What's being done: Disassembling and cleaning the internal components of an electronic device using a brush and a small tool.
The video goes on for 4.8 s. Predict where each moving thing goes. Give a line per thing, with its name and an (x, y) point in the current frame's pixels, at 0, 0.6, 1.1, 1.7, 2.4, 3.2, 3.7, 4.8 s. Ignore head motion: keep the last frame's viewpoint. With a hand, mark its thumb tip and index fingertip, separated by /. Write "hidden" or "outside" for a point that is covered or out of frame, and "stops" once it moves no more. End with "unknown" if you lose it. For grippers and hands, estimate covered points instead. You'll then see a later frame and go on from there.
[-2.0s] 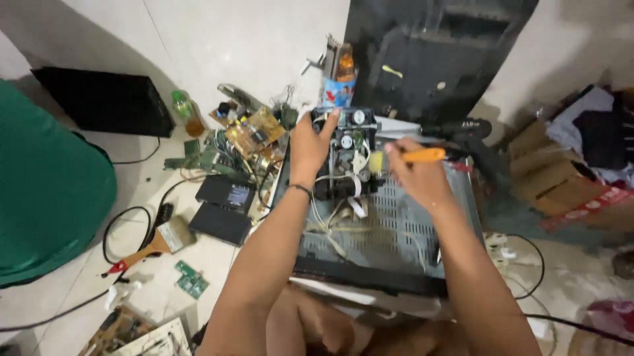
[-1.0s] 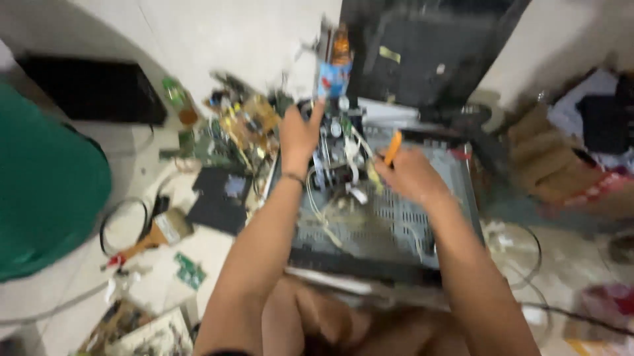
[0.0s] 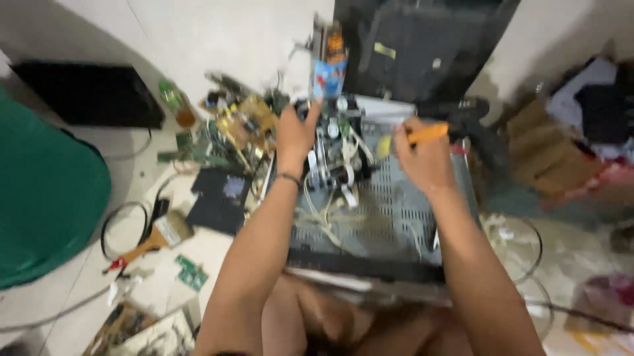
orange-handled paintbrush: (412, 137) (382, 157) (374, 166) (411, 135) (419, 131) (393, 144) (393, 144) (388, 149)
left hand: (317, 99)/(298, 106) (317, 95)/(296, 105) (313, 101)/(299, 114) (319, 100)/(297, 112) (321, 101)/(304, 113) (326, 99)/(303, 105) (328, 98)/(301, 103) (334, 101)/(305, 103)
right hand: (396, 133)/(398, 140) (365, 159)/(367, 168) (361, 174)/(365, 180) (397, 120)/(384, 120) (394, 124)/(399, 124) (373, 142)/(380, 145) (370, 146)/(371, 139) (370, 150)/(367, 145)

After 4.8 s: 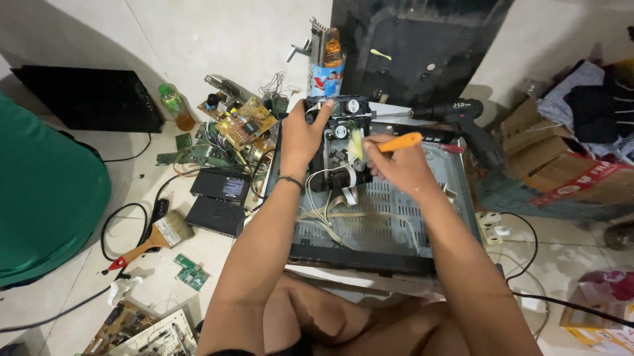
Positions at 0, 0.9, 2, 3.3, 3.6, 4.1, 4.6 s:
orange-handled paintbrush: (385, 146) (405, 135) (425, 133) (426, 125) (394, 169) (379, 173) (379, 174)
black disc drive mechanism: (341, 143) (339, 145) (331, 149) (343, 123) (338, 134) (335, 157) (332, 160)
left hand: (331, 99)/(302, 102) (334, 98)/(306, 98) (313, 101)/(299, 114) (335, 75)/(308, 83) (328, 99)/(319, 102) (325, 134)/(305, 132) (319, 144)/(304, 138)
right hand: (368, 148)/(365, 142) (383, 130)/(382, 119) (411, 121)/(408, 134) (409, 111)/(410, 99) (386, 158)/(390, 148) (368, 174)/(364, 146) (370, 151)/(365, 166)

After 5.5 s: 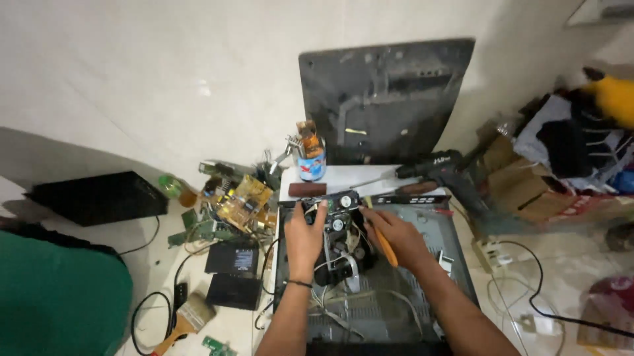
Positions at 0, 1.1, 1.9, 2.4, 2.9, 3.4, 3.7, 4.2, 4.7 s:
orange-handled paintbrush: (379, 233) (388, 227) (380, 235) (383, 234) (394, 222) (395, 223) (387, 230) stops
right hand: (368, 227)/(360, 209) (380, 219)/(371, 204) (370, 224)/(364, 205) (373, 223)/(377, 208) (380, 212)/(389, 195) (382, 211)/(389, 197) (371, 222)/(378, 205) (376, 220)/(378, 208) (373, 221)/(372, 217)

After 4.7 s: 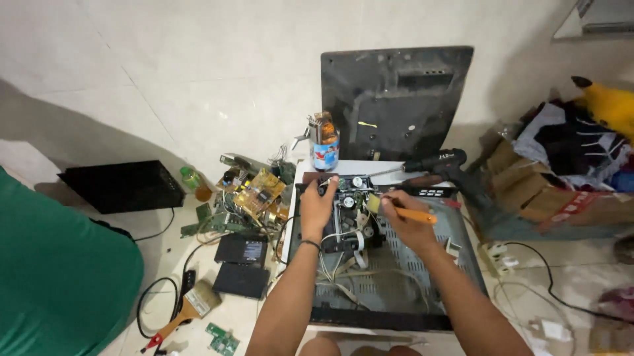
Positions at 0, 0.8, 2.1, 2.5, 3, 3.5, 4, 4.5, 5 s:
orange-handled paintbrush: (400, 212) (402, 217) (401, 215) (396, 219) (415, 211) (407, 215) (391, 215) (371, 225) (380, 219)
black disc drive mechanism: (348, 216) (348, 215) (349, 216) (348, 215) (347, 215) (348, 212) (343, 214) (333, 218) (337, 223)
left hand: (338, 175)/(318, 181) (338, 176)/(317, 182) (340, 175)/(319, 182) (340, 176)/(319, 184) (336, 176)/(318, 182) (342, 177)/(318, 179) (333, 177)/(320, 183) (330, 182)/(314, 184) (331, 187)/(317, 191)
right hand: (384, 201)/(383, 198) (386, 203)/(383, 202) (386, 203)/(383, 200) (384, 211)/(380, 215) (396, 199)/(400, 222) (391, 201)/(388, 214) (377, 208)/(374, 204) (361, 216)/(360, 200) (370, 208)/(369, 199)

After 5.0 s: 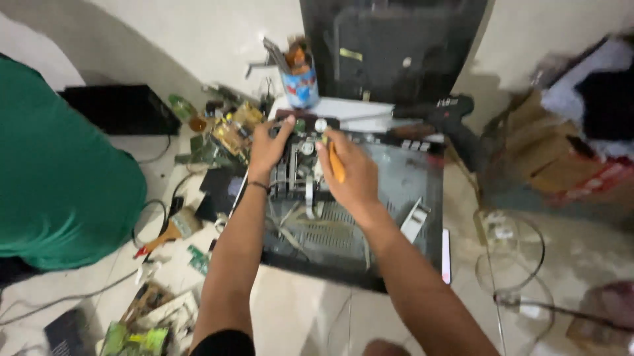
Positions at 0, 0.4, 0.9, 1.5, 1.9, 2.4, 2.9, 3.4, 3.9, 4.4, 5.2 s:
orange-handled paintbrush: (333, 157) (342, 161) (346, 166) (359, 164) (373, 163) (353, 141) (367, 142) (355, 149) (356, 150) (359, 151) (387, 135)
right hand: (320, 143)/(326, 134) (326, 150)/(335, 154) (332, 155)/(333, 153) (341, 150)/(339, 148) (356, 147)/(352, 144) (332, 133)/(336, 132) (346, 132)/(349, 138) (333, 142)/(337, 146) (330, 139)/(331, 141) (331, 142)/(329, 136) (372, 131)/(364, 130)

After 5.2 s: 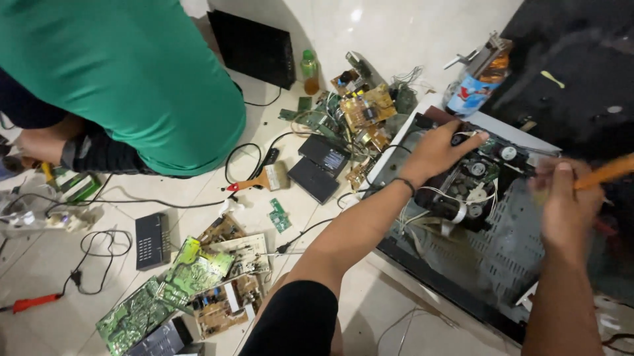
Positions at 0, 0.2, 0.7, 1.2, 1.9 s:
orange-handled paintbrush: (584, 181) (552, 189) (567, 186) (564, 182) (568, 181)
black disc drive mechanism: (469, 178) (482, 181) (490, 183) (488, 184) (494, 185)
plain flat black box: (313, 181) (313, 181) (313, 181) (316, 179) (283, 215)
left hand: (482, 139)/(464, 132) (497, 145)/(480, 130) (378, 107)/(378, 99) (322, 193)/(341, 181) (283, 222)/(271, 194)
right hand: (564, 169)/(551, 164) (519, 181)/(525, 197) (523, 185)/(538, 202) (524, 187)/(529, 183) (525, 186)/(530, 188)

